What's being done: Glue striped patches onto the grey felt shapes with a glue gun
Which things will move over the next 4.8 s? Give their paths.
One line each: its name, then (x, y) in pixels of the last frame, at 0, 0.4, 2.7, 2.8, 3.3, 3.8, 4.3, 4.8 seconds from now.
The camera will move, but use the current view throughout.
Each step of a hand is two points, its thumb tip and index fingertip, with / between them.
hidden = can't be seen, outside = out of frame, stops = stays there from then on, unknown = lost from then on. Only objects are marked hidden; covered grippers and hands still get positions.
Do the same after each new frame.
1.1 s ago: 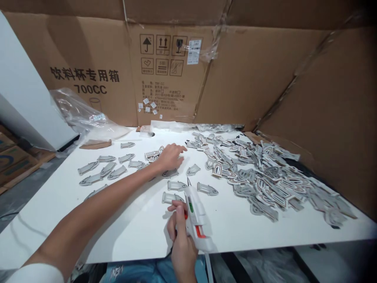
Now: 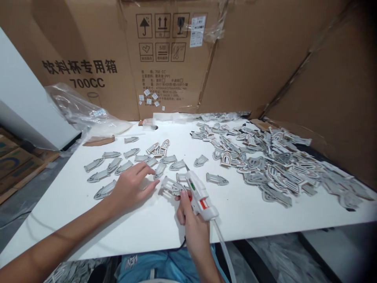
white hot glue gun: (199, 195) (197, 195) (186, 196) (186, 196) (182, 197) (187, 198) (176, 201) (173, 201)
grey pointed felt shape: (171, 188) (169, 189) (166, 190) (166, 190) (162, 194) (161, 196) (152, 175) (151, 177)
left hand: (156, 185)/(155, 180) (151, 183)/(146, 176) (158, 191)/(161, 190) (159, 193)/(162, 191) (160, 193)/(157, 194) (160, 191)/(156, 194) (154, 175)/(149, 175) (154, 178)/(149, 178)
right hand: (183, 189)/(177, 200) (181, 189)/(176, 201) (173, 192)/(172, 207) (173, 192)/(172, 207) (168, 196)/(171, 211) (173, 193)/(170, 202) (162, 198)/(164, 210) (163, 198)/(166, 212)

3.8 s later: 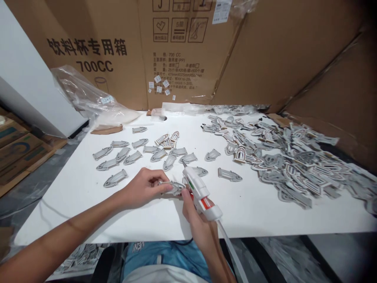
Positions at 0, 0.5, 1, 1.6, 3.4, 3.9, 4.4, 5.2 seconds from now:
white hot glue gun: (200, 193) (188, 195) (185, 195) (185, 195) (189, 197) (181, 196) stops
grey pointed felt shape: (173, 189) (163, 167) (162, 169) (162, 170) (158, 164) (158, 171) stops
left hand: (172, 184)/(167, 187) (167, 168)/(160, 167) (166, 170)/(159, 170) (166, 169)/(159, 170) (163, 165)/(159, 160) (163, 168)/(163, 158) (163, 168)/(163, 160) (163, 169)/(162, 161)
right hand: (186, 187)/(181, 195) (174, 191)/(175, 204) (174, 192)/(177, 205) (174, 191)/(177, 206) (174, 194)/(174, 205) (170, 194)/(174, 209) unknown

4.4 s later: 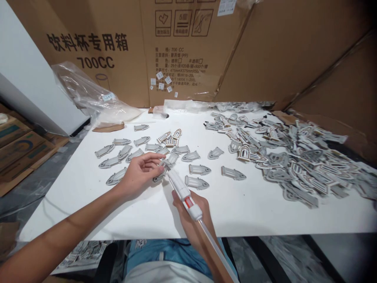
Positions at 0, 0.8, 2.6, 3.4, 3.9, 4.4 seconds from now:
white hot glue gun: (184, 194) (185, 194) (208, 191) (228, 200) (223, 194) (224, 190)
grey pointed felt shape: (161, 171) (162, 170) (168, 161) (212, 151) stops
grey pointed felt shape: hidden hidden hidden (171, 135) (177, 156) (191, 178)
left hand: (166, 167)/(165, 158) (166, 167)/(165, 159) (173, 157)/(172, 148) (180, 136)/(177, 130) (177, 146)/(177, 141) (167, 170)/(166, 167)

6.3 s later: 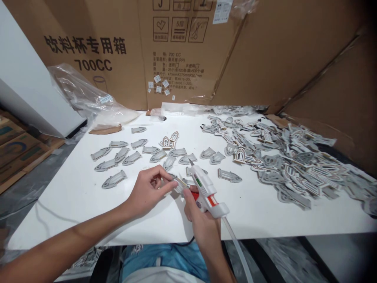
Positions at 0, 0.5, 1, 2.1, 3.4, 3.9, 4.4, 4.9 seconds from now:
white hot glue gun: (206, 191) (205, 191) hidden (186, 196) (187, 191) (199, 195) (192, 195) (186, 196)
grey pointed felt shape: (176, 184) (173, 185) (164, 168) (164, 167) (160, 166) (163, 163) (159, 164) (162, 166)
left hand: (178, 181)/(169, 183) (178, 185)/(176, 177) (169, 166)/(166, 167) (169, 168)/(162, 169) (163, 165)/(161, 166) (164, 161)/(161, 156) (165, 163)/(161, 158) (166, 166)/(163, 158)

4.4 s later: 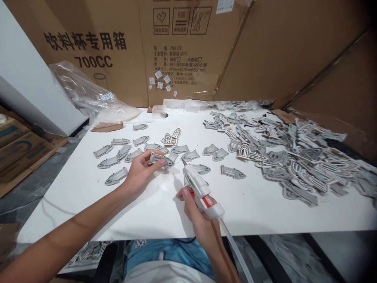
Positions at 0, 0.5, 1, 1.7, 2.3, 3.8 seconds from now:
white hot glue gun: (195, 192) (189, 193) (187, 192) (188, 192) (186, 190) (227, 195)
grey pointed felt shape: (161, 160) (165, 163) (167, 165) (167, 165) (166, 158) (213, 150)
left hand: (168, 159)/(163, 155) (168, 163)/(166, 155) (171, 166)/(166, 161) (170, 166)/(166, 162) (165, 161)/(166, 155) (176, 139)/(178, 137)

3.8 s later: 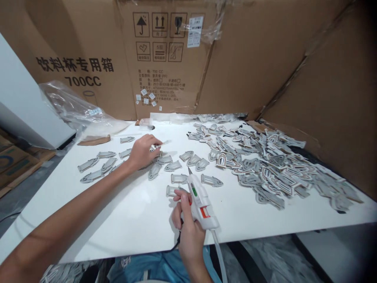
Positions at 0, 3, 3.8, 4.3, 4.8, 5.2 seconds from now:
white hot glue gun: (200, 201) (196, 196) (179, 199) (176, 199) stops
grey pointed felt shape: (159, 145) hidden (151, 169) (154, 174) stops
right hand: (185, 193)/(175, 194) (178, 191)/(173, 197) (166, 194)/(164, 202) (162, 193)/(161, 204) (160, 198)/(162, 216) (160, 195)/(160, 209)

